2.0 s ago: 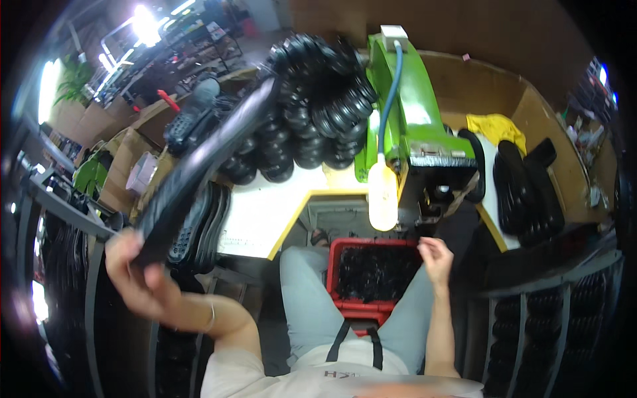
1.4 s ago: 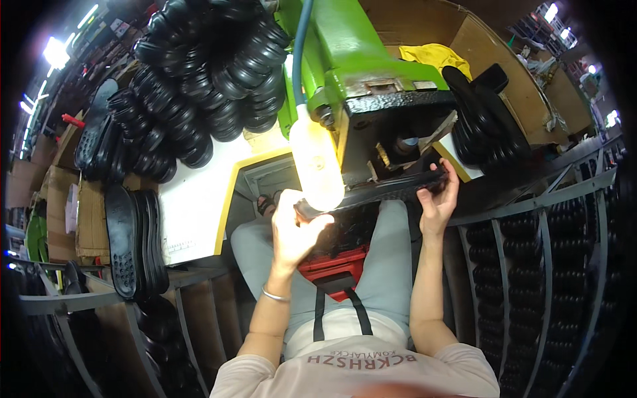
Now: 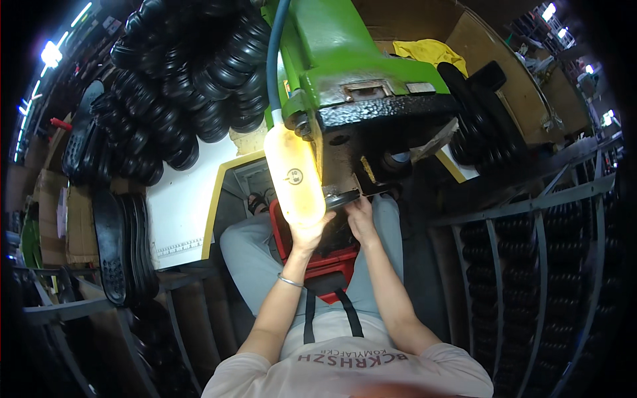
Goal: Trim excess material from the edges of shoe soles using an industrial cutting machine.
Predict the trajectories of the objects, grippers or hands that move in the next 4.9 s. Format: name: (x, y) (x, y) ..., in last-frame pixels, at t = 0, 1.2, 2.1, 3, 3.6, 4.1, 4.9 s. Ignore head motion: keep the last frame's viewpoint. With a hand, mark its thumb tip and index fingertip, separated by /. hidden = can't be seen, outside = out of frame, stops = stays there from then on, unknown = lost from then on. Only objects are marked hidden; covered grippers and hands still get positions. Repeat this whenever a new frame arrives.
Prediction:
black rubber shoe sole: (343, 199) (286, 216) (298, 211) (336, 205) (342, 203) (323, 225) (326, 207)
left hand: (326, 212)/(314, 201) (248, 238)/(231, 230) (272, 233)/(242, 223) (331, 213)/(314, 201) (300, 230)/(285, 206) (326, 234)/(319, 218) (319, 226)/(297, 216)
right hand: (339, 203)/(345, 184) (336, 215)/(369, 185) (371, 203)/(399, 174) (341, 209)/(342, 189) (390, 197)/(412, 182) (338, 238)/(347, 196) (341, 212)/(360, 185)

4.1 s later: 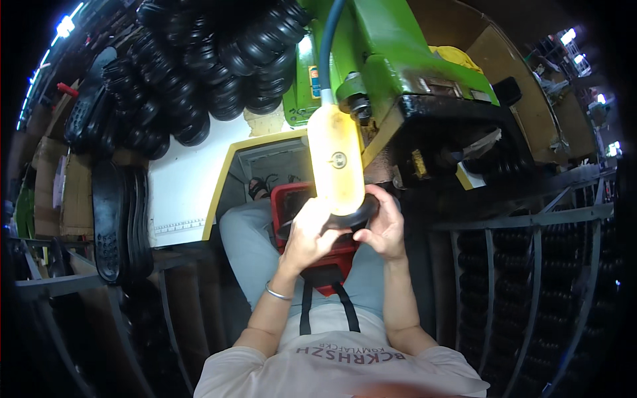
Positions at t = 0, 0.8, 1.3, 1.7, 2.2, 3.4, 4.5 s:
black rubber shoe sole: (348, 216) (354, 198) (404, 234) (439, 93) (434, 90) hidden (430, 61)
black rubber shoe sole: hidden hidden hidden outside outside (341, 197) (352, 193)
left hand: (340, 225)/(336, 208) (335, 216)/(315, 203) (315, 202)/(301, 193) outside outside (276, 224)/(265, 193) (348, 205)/(339, 190)
right hand: (355, 231)/(368, 190) (361, 205)/(383, 180) (439, 253)/(456, 234) (444, 135)/(444, 125) (437, 137)/(437, 127) (394, 191)/(427, 164) (356, 204)/(374, 184)

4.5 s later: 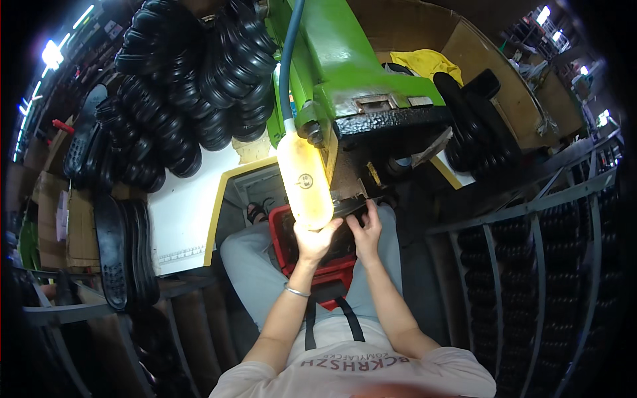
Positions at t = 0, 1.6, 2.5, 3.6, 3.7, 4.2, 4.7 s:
black rubber shoe sole: (340, 208) (365, 208) (307, 222) (349, 227) (351, 226) (336, 210) (314, 216)
left hand: (337, 220)/(327, 206) (326, 223)/(301, 217) (278, 242)/(260, 234) (277, 217)/(282, 218) (275, 216)/(280, 215) (320, 226)/(305, 209) (294, 228)/(282, 217)
right hand: (346, 218)/(362, 196) (396, 209)/(429, 189) (326, 222)/(357, 197) (387, 231)/(418, 199) (391, 228)/(421, 198) (363, 215)/(393, 182) (325, 222)/(356, 188)

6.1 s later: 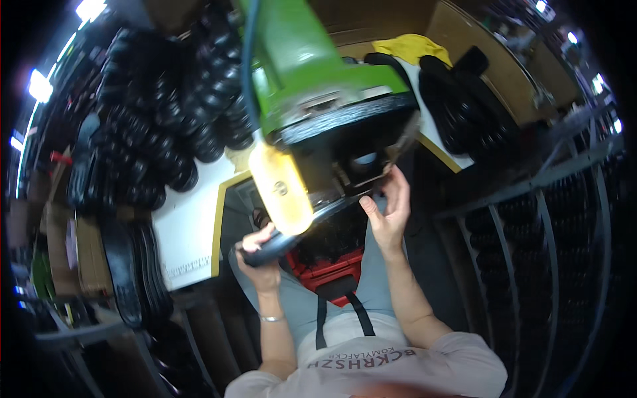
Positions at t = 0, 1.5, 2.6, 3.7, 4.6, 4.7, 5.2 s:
black rubber shoe sole: (317, 219) (378, 63) stops
black rubber shoe sole: hidden (142, 39) (85, 69) (350, 202) (317, 215) (331, 211) (334, 206)
left hand: (265, 250)/(255, 244) (140, 51)/(122, 51) unknown
right hand: (361, 200)/(387, 170) (375, 144)/(381, 129) (371, 189)/(371, 181) (392, 189)/(425, 152) (322, 217)/(350, 185) (322, 215)/(349, 188) (349, 207)/(354, 186)

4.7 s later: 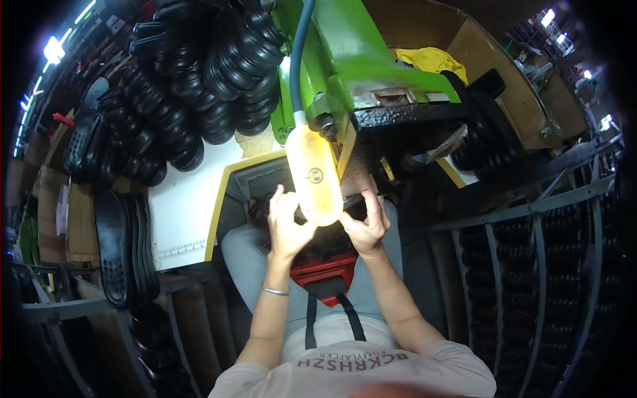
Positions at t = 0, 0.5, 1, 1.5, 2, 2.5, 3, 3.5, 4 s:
black rubber shoe sole: (338, 207) (340, 203) (372, 196) (300, 218) (340, 205) (344, 206) (346, 203) (315, 234) (366, 220)
left hand: (310, 214)/(304, 205) (337, 212)/(326, 200) (328, 217)/(306, 192) (251, 242)/(231, 225) (320, 213)/(309, 196) (351, 214)/(336, 201) (296, 230)/(282, 206) (273, 216)/(291, 220) (329, 245)/(321, 231)
right hand: (330, 210)/(362, 185) (353, 206)/(360, 187) (407, 191)/(435, 171) (346, 215)/(373, 188) (335, 211)/(354, 190) (371, 204)/(376, 190) (378, 200)/(408, 175) (327, 248)/(339, 212) (428, 217)/(420, 190)

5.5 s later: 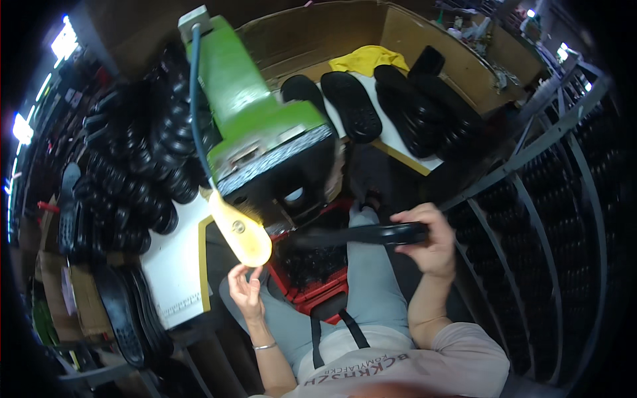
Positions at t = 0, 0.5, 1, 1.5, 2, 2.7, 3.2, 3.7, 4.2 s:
black rubber shoe sole: (363, 235) (364, 96) (335, 77) stops
black rubber shoe sole: hidden hidden (129, 87) (128, 227) (322, 241) (275, 247) (294, 238) (319, 224) (329, 221)
left hand: (256, 276)/(245, 264) (243, 261)/(240, 261) (122, 97)/(115, 86) (136, 315)/(107, 317) (289, 282)/(272, 267) (238, 279)/(224, 268) (291, 248)/(279, 239) (317, 236)/(304, 228) (325, 232)/(298, 223)
right hand: (391, 248)/(407, 222) (375, 133)/(371, 123) (379, 155)/(377, 149) (357, 214)/(355, 210) (369, 217)/(390, 174) (318, 228)/(344, 183) (302, 236)/(318, 211) (330, 229)/(331, 211) (349, 218)/(355, 201)

